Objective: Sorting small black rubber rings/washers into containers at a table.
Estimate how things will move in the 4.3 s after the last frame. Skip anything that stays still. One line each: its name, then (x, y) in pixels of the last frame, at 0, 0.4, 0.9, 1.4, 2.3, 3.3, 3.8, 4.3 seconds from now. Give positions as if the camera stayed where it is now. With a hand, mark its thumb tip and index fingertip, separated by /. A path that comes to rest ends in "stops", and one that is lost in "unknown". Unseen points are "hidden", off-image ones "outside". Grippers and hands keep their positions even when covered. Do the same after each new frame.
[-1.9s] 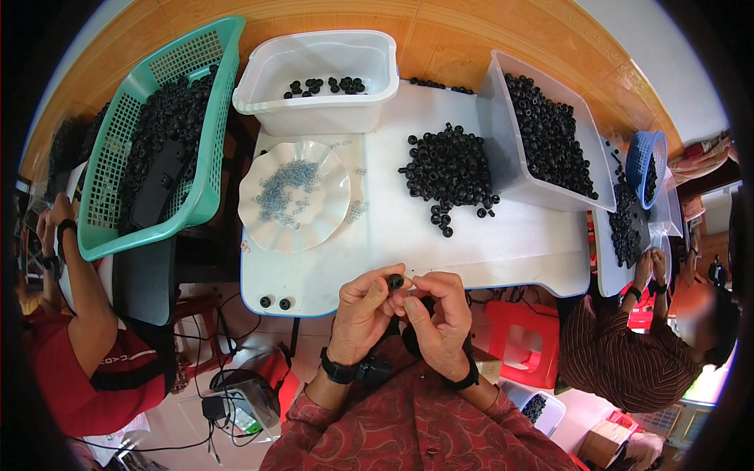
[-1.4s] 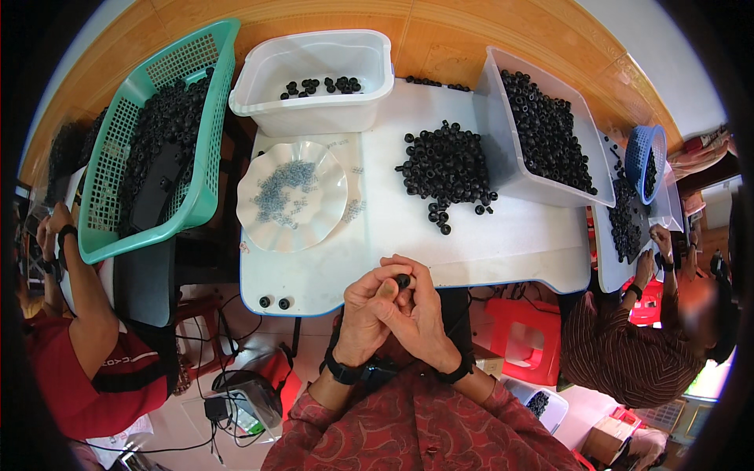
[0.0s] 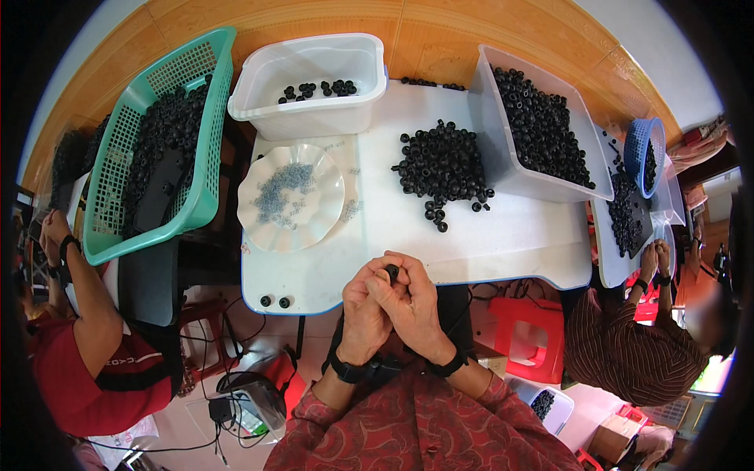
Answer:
black plastic wheel: (391, 272) (392, 275) (387, 271) (399, 285) (402, 284) (400, 297) stops
left hand: (385, 275)/(398, 262) (388, 276)/(398, 263) (379, 270)/(393, 258) (406, 289)/(400, 269) (402, 292)/(399, 269) (396, 300)/(392, 262) (395, 308)/(395, 264) (402, 319)/(403, 271)
right hand: (372, 284)/(391, 256) (374, 286)/(386, 259) (394, 279)/(399, 249) (413, 284)/(405, 277) (415, 292)/(411, 278) (402, 310)/(403, 279) (398, 310)/(397, 284) (394, 306)/(400, 284)

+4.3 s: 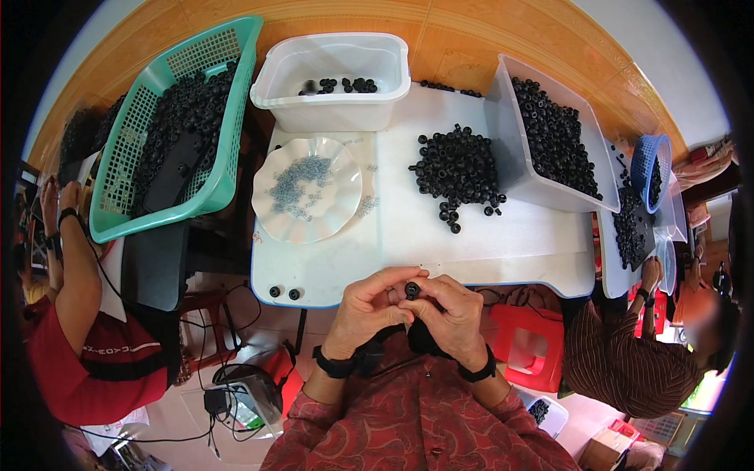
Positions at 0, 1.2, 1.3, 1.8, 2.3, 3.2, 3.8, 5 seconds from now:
black plastic wheel: (411, 290) (416, 285) (417, 285) (410, 270) hidden hidden hidden hidden
black plastic wheel: (455, 227) (455, 227) (455, 227) (455, 227) (455, 227) (455, 227) (448, 232) (418, 235)
left hand: (414, 315)/(417, 268) (404, 296)/(410, 266) (405, 296)/(410, 267) (403, 271)/(408, 258) (349, 88)/(355, 84) (430, 231)/(437, 221) (442, 237)/(440, 227) (423, 239)/(417, 227)
right hand: (406, 302)/(414, 280) (410, 295)/(420, 268) (410, 296)/(421, 270) (414, 284)/(423, 268) (437, 262)/(444, 250) (444, 245)/(450, 229) (448, 247)/(446, 234) (449, 227)/(453, 216)

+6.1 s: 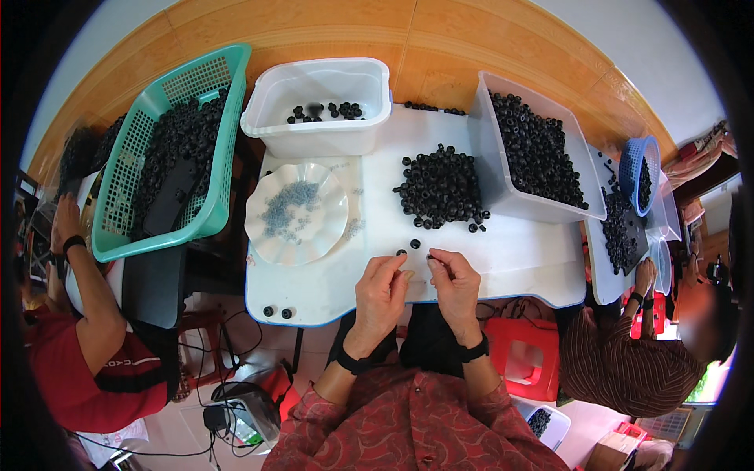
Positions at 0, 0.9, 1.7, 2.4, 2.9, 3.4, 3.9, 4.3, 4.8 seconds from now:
small black plastic cap: (429, 256) (404, 275) (406, 271) (406, 271) (406, 272) (405, 271) (407, 271) (420, 260) (418, 243)
left hand: (404, 273)/(405, 258) (392, 275)/(394, 268) (369, 247)/(364, 240) (349, 264)/(345, 249) (354, 261)/(352, 249) (351, 260)/(350, 248) (353, 262)/(352, 259) stops
right hand: (432, 263)/(432, 254) (410, 280)/(407, 267) (411, 273)/(409, 266) (410, 274)/(409, 266) (412, 275)/(410, 265) (411, 275)/(410, 267) (412, 277)/(411, 265) (424, 267)/(426, 257) (431, 265)/(435, 251)

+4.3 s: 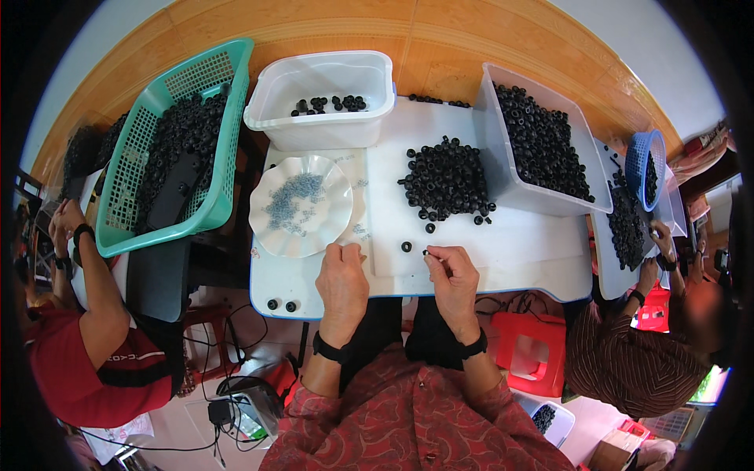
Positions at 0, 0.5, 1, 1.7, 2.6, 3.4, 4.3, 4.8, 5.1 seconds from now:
black plastic wheel: (406, 246) (406, 246) (406, 246) (406, 246) (407, 271) (401, 290) (392, 277) stops
small black plastic cap: (425, 252) (424, 235) (424, 235) (424, 235) (424, 235) (424, 235) (424, 233) (423, 250) (413, 266)
tiny metal spring: hidden hidden hidden (392, 274) (418, 276) hidden (408, 275) (408, 276) hidden
left hand: (359, 256)/(357, 251) (358, 256)/(357, 249) (357, 258)/(357, 254) (388, 273)/(391, 264) (405, 279)/(408, 261) (400, 299)/(404, 282) (382, 279)/(391, 265) (384, 276)/(395, 263) (389, 275)/(399, 262)
right hand: (430, 259)/(432, 249) (437, 258)/(441, 244) (420, 269)/(420, 258) (400, 281)/(397, 271) (425, 279)/(425, 271) (410, 294)/(412, 290) (428, 239)/(429, 231) (426, 255)/(430, 248) (418, 273)/(421, 264)

